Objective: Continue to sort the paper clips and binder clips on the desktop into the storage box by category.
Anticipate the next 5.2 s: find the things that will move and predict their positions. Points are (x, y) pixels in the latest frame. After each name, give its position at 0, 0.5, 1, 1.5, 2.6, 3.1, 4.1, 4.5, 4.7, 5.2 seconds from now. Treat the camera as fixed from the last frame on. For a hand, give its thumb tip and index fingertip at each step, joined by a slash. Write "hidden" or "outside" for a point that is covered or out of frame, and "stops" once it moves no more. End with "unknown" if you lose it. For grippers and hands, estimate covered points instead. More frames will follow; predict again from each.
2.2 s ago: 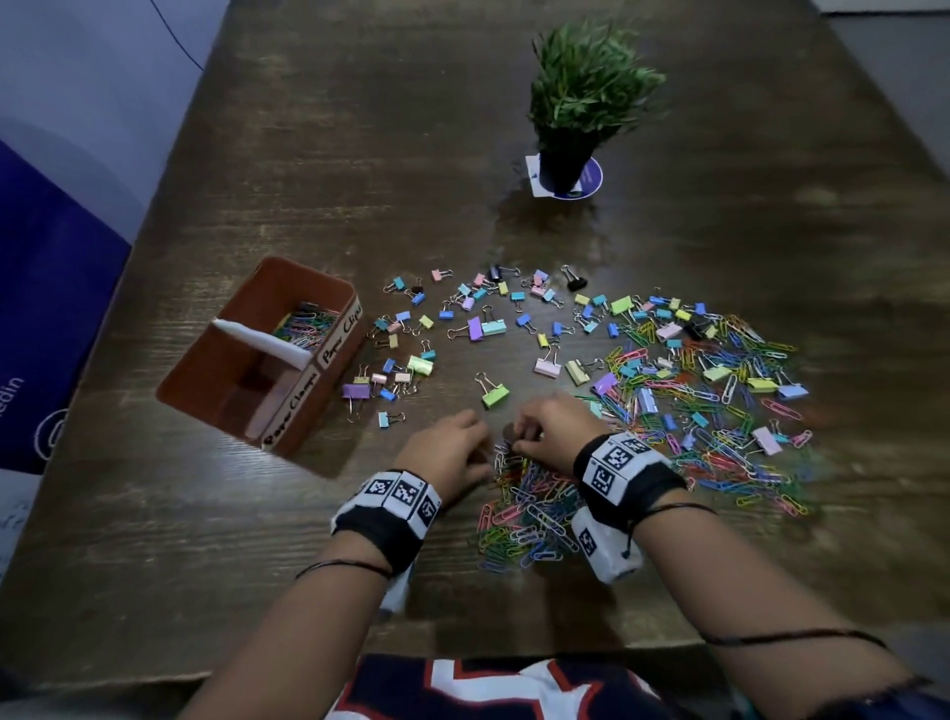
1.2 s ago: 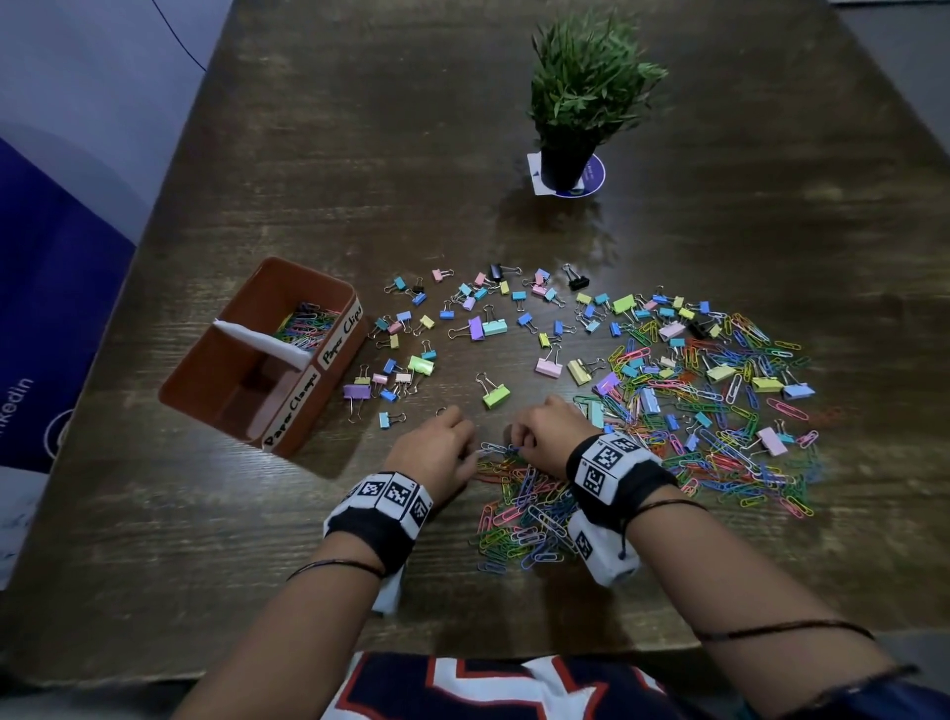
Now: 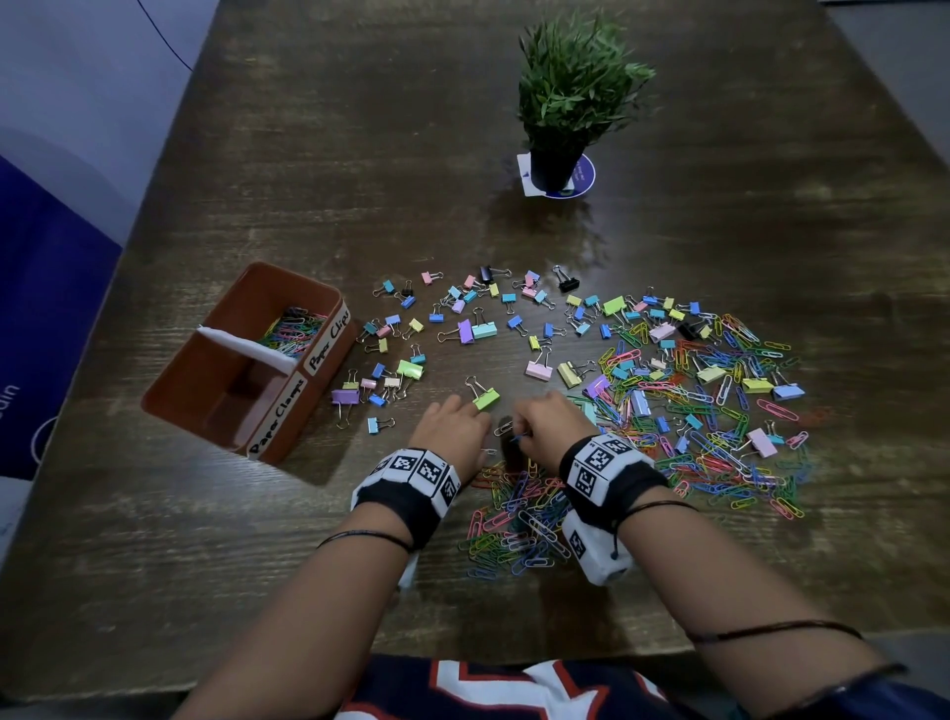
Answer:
lavender paper clip: hidden (499, 429) (502, 424) (479, 372) hidden hidden hidden hidden hidden hidden
orange paper clip: hidden hidden hidden hidden hidden hidden (475, 478) (469, 471) (451, 459) (305, 313)
left hand: (491, 444)/(488, 427) (483, 441)/(485, 430) (367, 335)/(368, 334) (235, 339)/(210, 320) (233, 370)/(197, 343) (367, 372)/(364, 346) (475, 480)/(468, 467) (460, 471)/(455, 467) (438, 456)/(435, 453) (296, 323)/(293, 317)
right hand: (527, 434)/(519, 432) (516, 425)/(507, 425) (511, 427)/(504, 421) (483, 382)/(487, 376) (312, 301)/(295, 297) (464, 374)/(453, 379) (497, 465)/(493, 461) (497, 465)/(495, 460) (500, 450)/(498, 450) (501, 449)/(495, 450)

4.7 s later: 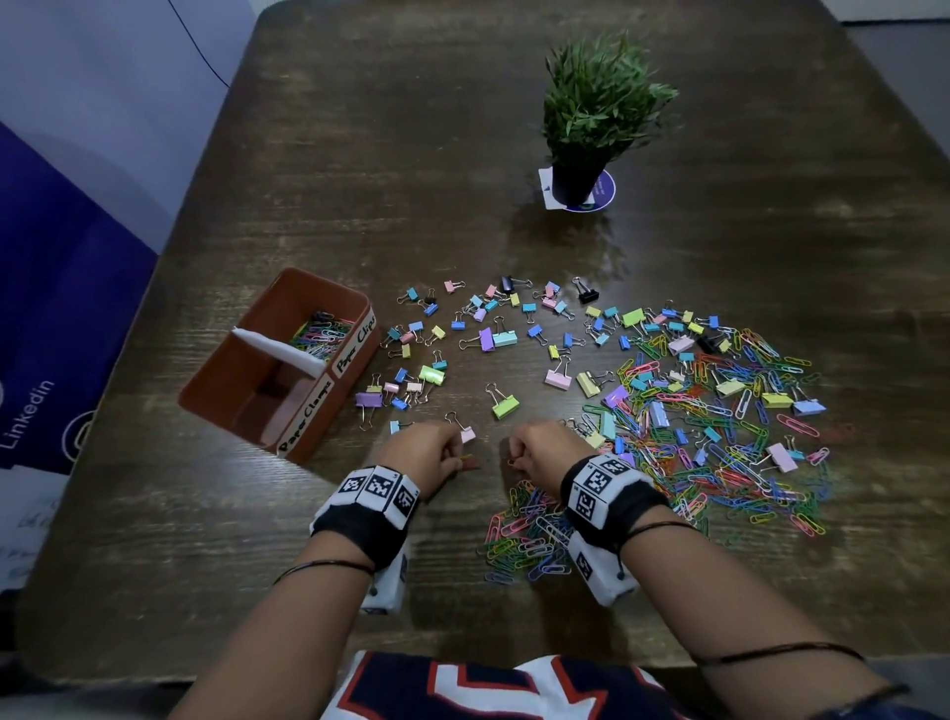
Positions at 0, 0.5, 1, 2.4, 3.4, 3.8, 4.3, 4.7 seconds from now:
orange paper clip: (471, 463) (336, 317) hidden hidden hidden hidden hidden hidden
left hand: (458, 460)/(456, 457) (328, 327)/(324, 321) (272, 341)/(242, 325) (335, 354)/(300, 306) (491, 505)/(488, 502) (489, 489)/(478, 476) (478, 487)/(478, 484) (493, 479)/(493, 475)
right hand: (519, 456)/(517, 457) (519, 455)/(513, 456) (500, 430)/(498, 437) (442, 381)/(435, 386) (540, 485)/(536, 483) (547, 464)/(532, 469) (546, 456)/(539, 458) (540, 454)/(543, 449)

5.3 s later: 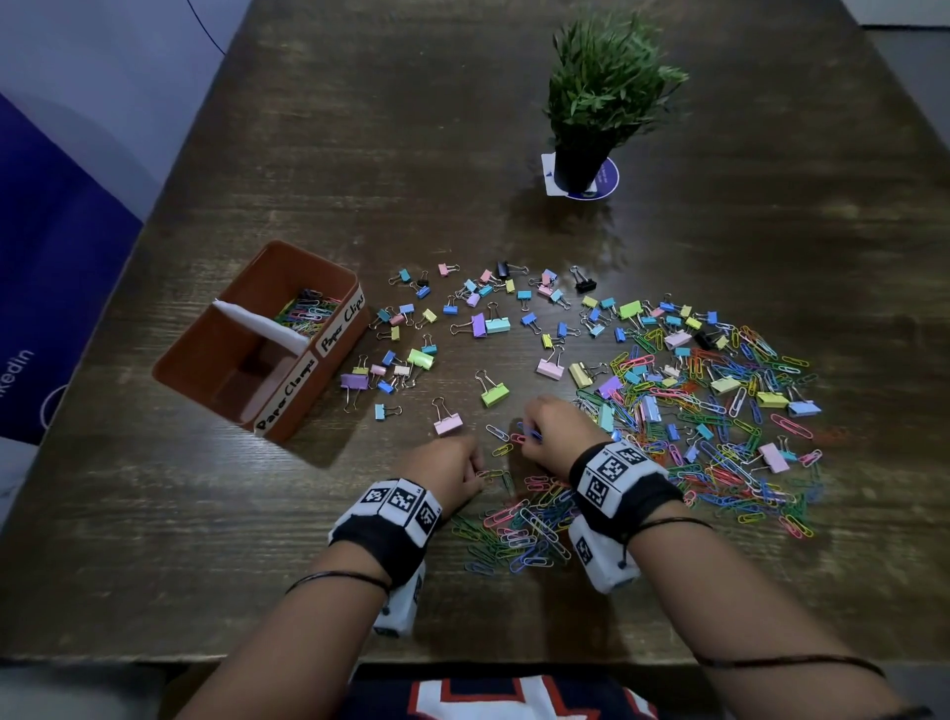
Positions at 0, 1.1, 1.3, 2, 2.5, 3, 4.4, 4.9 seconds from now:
pink paper clip: (518, 438) (440, 346) (417, 333) hidden hidden hidden hidden hidden
yellow paper clip: hidden hidden hidden hidden (488, 471) (488, 471) (463, 459) hidden
left hand: (478, 475)/(481, 469) (296, 261)/(275, 261) (257, 293)/(226, 281) (248, 332)/(213, 303) (322, 342)/(307, 306) (466, 475)/(462, 462) (454, 460)/(453, 457) (315, 290)/(301, 300)
right hand: (529, 436)/(529, 437) (447, 353)/(453, 350) (422, 340)/(427, 335) (313, 292)/(314, 268) (470, 374)/(462, 374) (502, 452)/(494, 442) (505, 432)/(501, 439) (504, 428)/(501, 433)

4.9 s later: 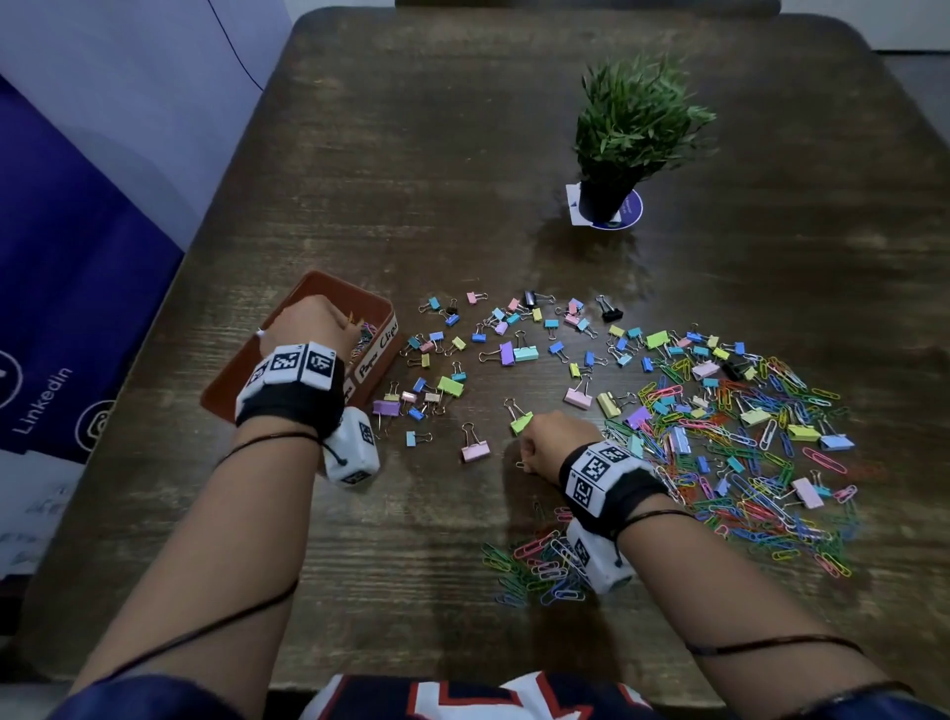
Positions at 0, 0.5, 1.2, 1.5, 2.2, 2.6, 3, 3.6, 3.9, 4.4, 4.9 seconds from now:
white paper clip: (521, 465) (521, 466) (351, 337) hidden hidden hidden hidden hidden hidden hidden hidden
green paper clip: hidden hidden hidden hidden (501, 556) (507, 550) (500, 529) (483, 477) (439, 407) hidden hidden
light pink paper clip: hidden hidden hidden hidden hidden hidden hidden (553, 493) (539, 481) (533, 470) (481, 357)
left hand: (355, 321)/(342, 332) (299, 357)/(266, 341) (303, 367)/(263, 341) (302, 367)/(263, 340) (517, 506)/(499, 472) (505, 555)/(499, 536) (490, 526)/(490, 518) (476, 480)/(476, 476) (433, 404)/(441, 398) (357, 310)/(338, 302) (290, 356)/(252, 331)
right hand: (533, 457)/(531, 462) (532, 454)/(530, 466) (355, 337)/(347, 338) (376, 324)/(368, 318) (543, 494)/(556, 492) (544, 505)/(545, 506) (580, 496)/(563, 492) (567, 483)/(560, 491) (554, 474)/(546, 482) (545, 469)/(543, 469) (482, 368)/(490, 362)

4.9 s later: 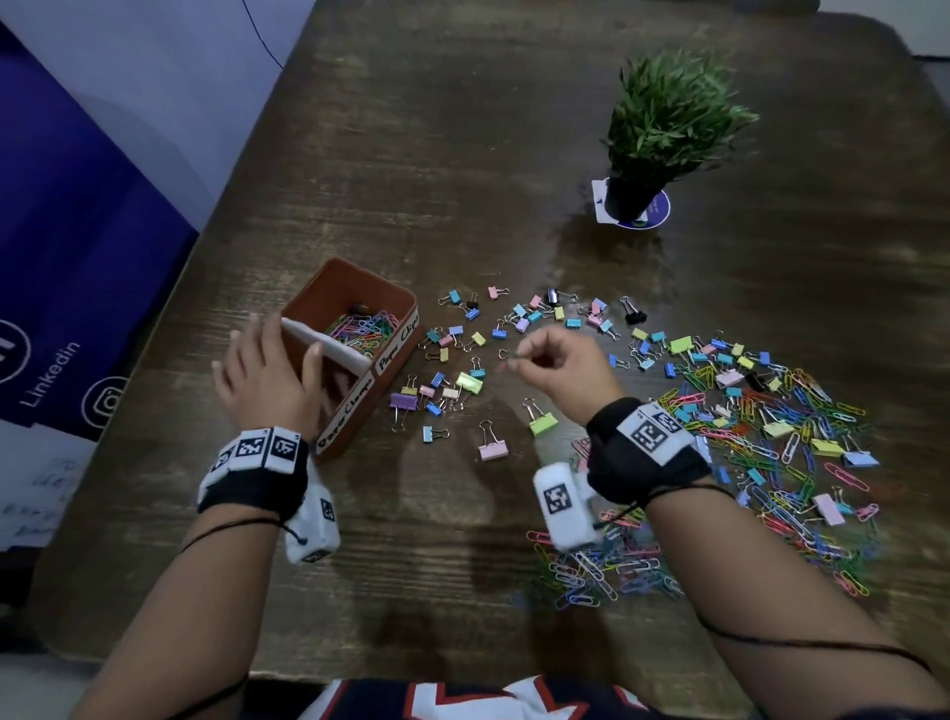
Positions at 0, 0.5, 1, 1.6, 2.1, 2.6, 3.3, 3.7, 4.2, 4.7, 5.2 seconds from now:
pink paper clip: (540, 537) (540, 537) (540, 537) (540, 537) (543, 518) (520, 506) hidden hidden hidden hidden hidden
left hand: (310, 345)/(272, 317) (311, 348)/(269, 319) (315, 345)/(271, 314) (538, 479)/(525, 464) (532, 513)/(530, 504) (504, 503)/(516, 495) (415, 343)/(413, 340) (357, 307)/(338, 287) (334, 354)/(283, 312) (331, 354)/(281, 317) (463, 385)/(442, 361)
right hand: (508, 368)/(518, 362) (370, 334)/(361, 330) (465, 352)/(451, 357) (563, 480)/(563, 466) (566, 486)/(567, 483) (581, 456)/(570, 447) (546, 415)/(535, 405) (535, 412)/(520, 394) (419, 351)/(422, 342) (380, 328)/(372, 323) (552, 417)/(545, 415)

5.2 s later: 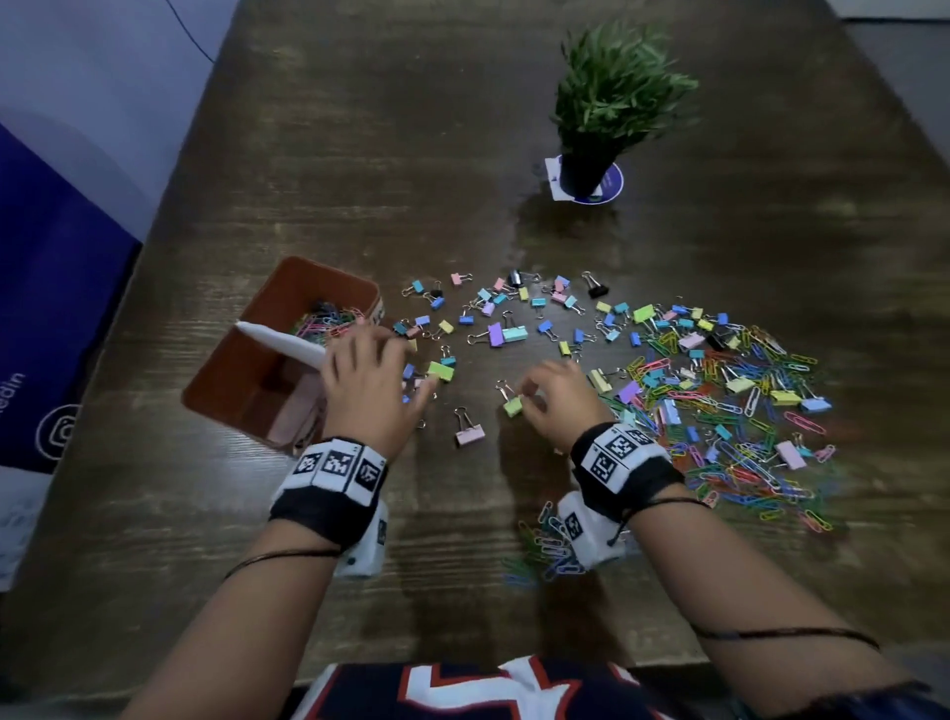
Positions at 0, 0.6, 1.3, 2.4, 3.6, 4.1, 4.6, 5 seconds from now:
coral red paper clip: hidden (556, 425) (563, 416) (560, 422) (360, 308) hidden hidden hidden
left hand: (433, 373)/(410, 352) (549, 435)/(538, 423) (537, 485)/(551, 483) (435, 339)/(442, 332) (289, 342)/(244, 310) (293, 345)/(251, 310) (479, 462)/(472, 445) (537, 537)/(534, 515)
right hand: (525, 396)/(518, 395) (572, 427)/(570, 418) (567, 414)/(572, 420) (571, 419)/(563, 423) (350, 313)/(345, 314) (391, 320)/(378, 312) (548, 471)/(538, 473) (553, 513)/(539, 504)

